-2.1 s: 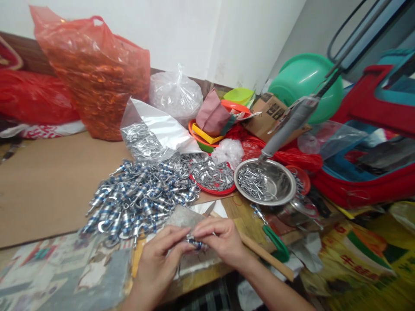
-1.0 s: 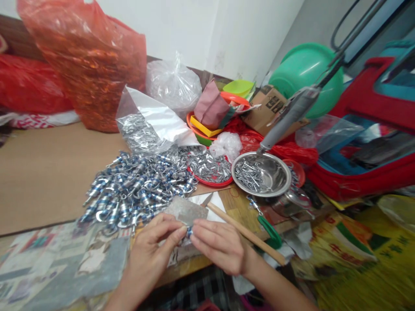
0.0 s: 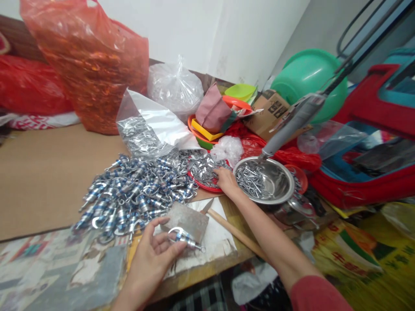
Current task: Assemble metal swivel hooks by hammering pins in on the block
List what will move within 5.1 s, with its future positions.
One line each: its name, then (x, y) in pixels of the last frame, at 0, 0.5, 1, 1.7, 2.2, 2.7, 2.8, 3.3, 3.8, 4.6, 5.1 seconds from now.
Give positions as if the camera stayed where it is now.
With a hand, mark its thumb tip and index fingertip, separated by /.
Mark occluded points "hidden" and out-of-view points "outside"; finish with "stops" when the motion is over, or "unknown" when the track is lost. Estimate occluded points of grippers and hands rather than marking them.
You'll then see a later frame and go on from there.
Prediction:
wooden-handled hammer: (232, 230) (232, 230) (232, 230) (240, 251) (238, 231) (230, 226) stops
blue-banded metal swivel hook: (184, 238) (183, 238) (184, 239) (185, 239) (106, 250) outside stops
blue-banded metal swivel hook: hidden hidden hidden hidden hidden hidden hidden (156, 220) (181, 229) (183, 234) (188, 240)
left hand: (185, 238)/(169, 220) (185, 240)/(168, 223) (184, 240)/(168, 224) (185, 241)/(169, 223) (113, 249)/(103, 232) (107, 235)/(101, 231) (117, 226)/(108, 224) (154, 228)/(155, 215) (177, 232)/(169, 202) (178, 233)/(187, 229) (179, 238)/(183, 240)
right hand: (217, 177)/(213, 174) (190, 231)/(183, 237) (211, 232)/(196, 226) (225, 244)/(207, 226) (232, 226)/(227, 212) (218, 183)/(216, 179) (212, 180)/(211, 176) (213, 175)/(211, 175) (189, 224)/(180, 227) (187, 228)/(178, 232) (204, 249)/(190, 248)

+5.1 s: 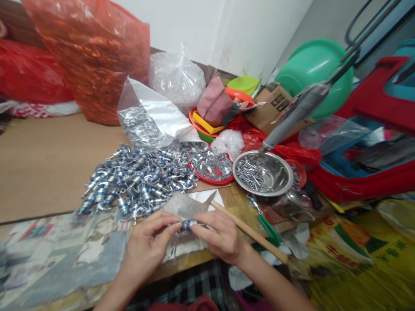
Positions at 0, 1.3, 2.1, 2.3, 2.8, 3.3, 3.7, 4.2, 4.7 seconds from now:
wooden-handled hammer: (243, 226) (243, 226) (243, 226) (243, 226) (243, 226) (235, 220) (227, 231) (234, 216) (236, 219)
left hand: (179, 224)/(183, 226) (184, 225)/(168, 208) (181, 231)/(179, 223) (182, 229)/(172, 220) (182, 228)/(167, 217) (183, 227)/(166, 218) (183, 227)/(165, 217) (181, 228)/(181, 223) (180, 228)/(183, 224)
right hand: (203, 233)/(189, 232) (210, 170)/(205, 168) (193, 215)/(187, 215) (192, 218)/(185, 222) (191, 208)/(183, 204) (229, 218)/(225, 205) (220, 231)/(202, 212) (220, 192)/(216, 189) (212, 169)/(209, 169)

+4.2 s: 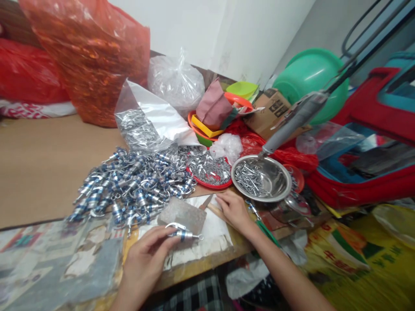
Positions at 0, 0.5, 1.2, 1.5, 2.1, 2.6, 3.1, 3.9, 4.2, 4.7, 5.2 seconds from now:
blue-banded metal swivel hook: (183, 233) (181, 235) (186, 233) (183, 237) (181, 246) (181, 242) (182, 237) stops
left hand: (177, 236)/(178, 231) (177, 236)/(180, 232) (176, 235)/(182, 230) (177, 238)/(182, 233) (177, 243)/(182, 244) (180, 243)/(177, 227) (182, 236)/(168, 216) (181, 236)/(166, 216) stops
right hand: (219, 197)/(214, 194) (210, 174)/(207, 174) (189, 240)/(187, 223) (197, 250)/(184, 248) (199, 250)/(184, 251) (188, 254)/(184, 247) (213, 177)/(209, 176) (197, 230)/(190, 237) (186, 224)/(183, 226) (176, 225)/(171, 225) (225, 223)/(223, 216)

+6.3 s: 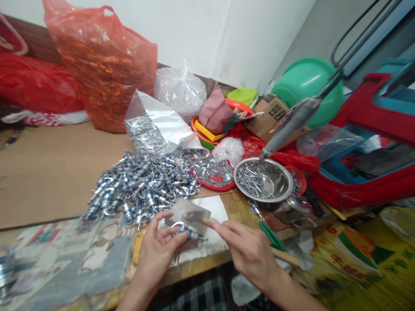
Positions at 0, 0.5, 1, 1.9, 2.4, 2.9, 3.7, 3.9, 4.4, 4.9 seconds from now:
wooden-handled hammer: (237, 236) (228, 210) (236, 218) stops
blue-banded metal swivel hook: (187, 233) (185, 224) (190, 226) (187, 229) (192, 232) (193, 232) (191, 227) (191, 228) (187, 231) (187, 232)
left hand: (189, 231)/(173, 214) (183, 237)/(172, 216) (183, 237)/(180, 228) (185, 233)/(188, 230) (183, 233)/(186, 234) (192, 238)/(179, 215) (190, 232)/(173, 211) stops
right hand: (228, 237)/(208, 220) (222, 201)/(217, 196) (212, 175)/(212, 177) (193, 234)/(187, 231) (202, 244)/(187, 242) (202, 212)/(197, 212) (214, 178)/(207, 173) (207, 184)/(203, 183) (182, 224)/(179, 222) (229, 219)/(227, 214)

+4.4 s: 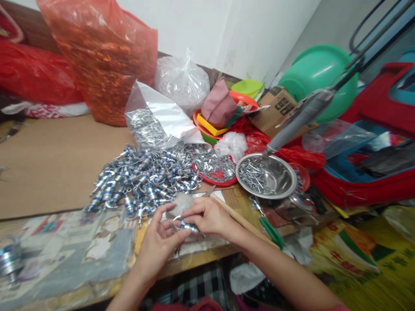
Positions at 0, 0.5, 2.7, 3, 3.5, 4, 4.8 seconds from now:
blue-banded metal swivel hook: (187, 226) (187, 227) (44, 258) stops
blue-banded metal swivel hook: hidden hidden hidden (190, 217) (186, 220) (192, 225) (197, 226)
right hand: (182, 218)/(179, 217) (230, 214)/(228, 209) (213, 168)/(211, 169) (212, 172)/(210, 173) (249, 175)/(245, 171) (215, 167)/(213, 168) (211, 199)/(204, 198)

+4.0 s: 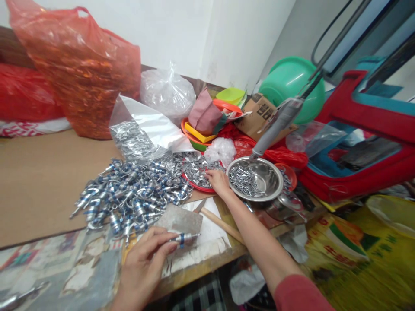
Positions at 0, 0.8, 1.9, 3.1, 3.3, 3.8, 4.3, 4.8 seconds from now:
blue-banded metal swivel hook: (182, 239) (187, 239) (188, 254) (186, 253) (182, 246) (178, 240) (177, 240) (172, 237)
left hand: (175, 242)/(180, 240) (181, 244)/(186, 239) (189, 260)/(189, 241) (187, 256)/(180, 233) (182, 248)/(168, 222) (180, 241)/(162, 219) (178, 240)/(162, 215) (179, 241)/(162, 215)
right hand: (206, 175)/(204, 175) (200, 210)/(193, 209) (200, 252)/(185, 257) (193, 263)/(185, 257) (197, 217)/(192, 216) (208, 176)/(207, 173) (186, 232)/(179, 235) (184, 242)/(176, 240)

